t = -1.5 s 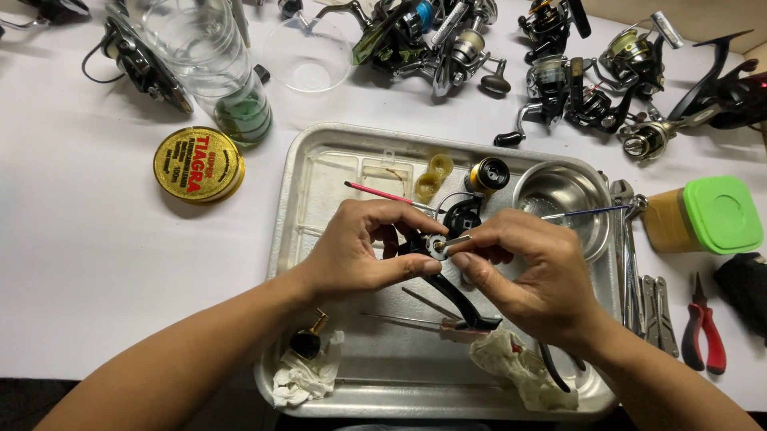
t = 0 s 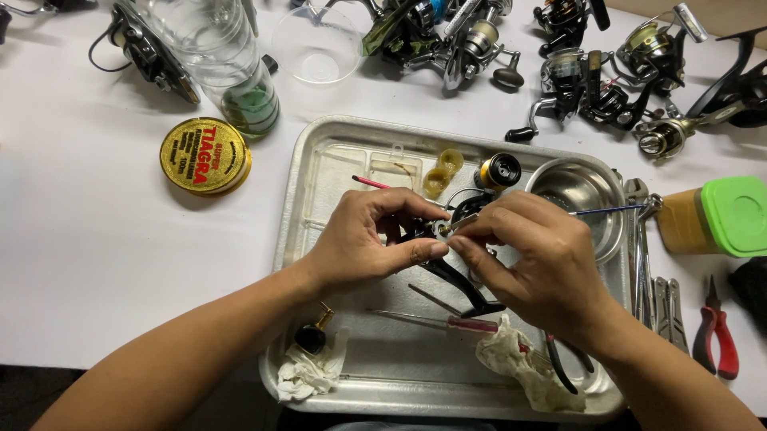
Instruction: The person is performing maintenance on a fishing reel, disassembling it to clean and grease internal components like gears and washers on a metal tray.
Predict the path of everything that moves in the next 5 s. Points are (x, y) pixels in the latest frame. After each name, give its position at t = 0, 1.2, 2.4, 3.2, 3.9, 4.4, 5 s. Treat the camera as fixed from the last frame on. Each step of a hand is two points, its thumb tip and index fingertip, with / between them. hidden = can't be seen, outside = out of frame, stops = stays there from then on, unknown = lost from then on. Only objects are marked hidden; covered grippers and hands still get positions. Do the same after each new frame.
black fishing reel body: (431, 239) (436, 248) (433, 246) (434, 248) (442, 281) stops
left hand: (446, 252)/(448, 222) (445, 258)/(447, 228) (445, 254)/(451, 229) (445, 258)/(452, 234) (447, 305)/(461, 265) (449, 307)/(460, 270) (445, 313)/(460, 277)
right hand: (451, 237)/(460, 238) (452, 248)/(459, 241) (451, 251)/(458, 246) (473, 257)/(474, 254) (469, 270)/(462, 263) (471, 281)/(461, 273) (460, 277)/(458, 276)

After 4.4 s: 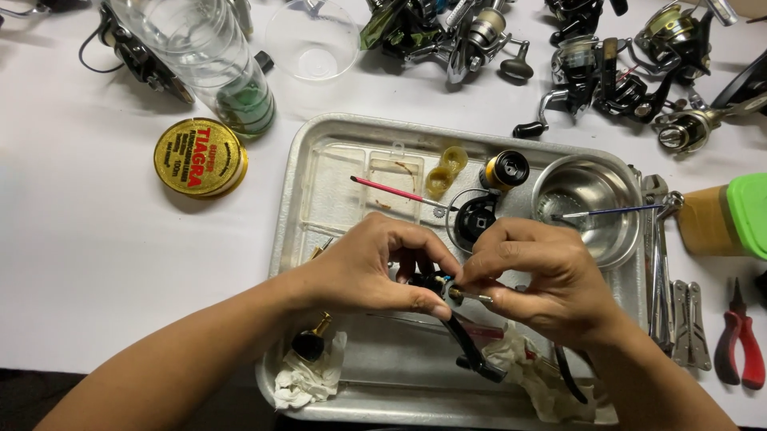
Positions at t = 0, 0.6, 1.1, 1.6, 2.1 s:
right hand: (472, 291)/(461, 282) (462, 285)/(458, 284) (456, 288)/(458, 277) (472, 283)/(474, 282) (466, 285)/(463, 282)

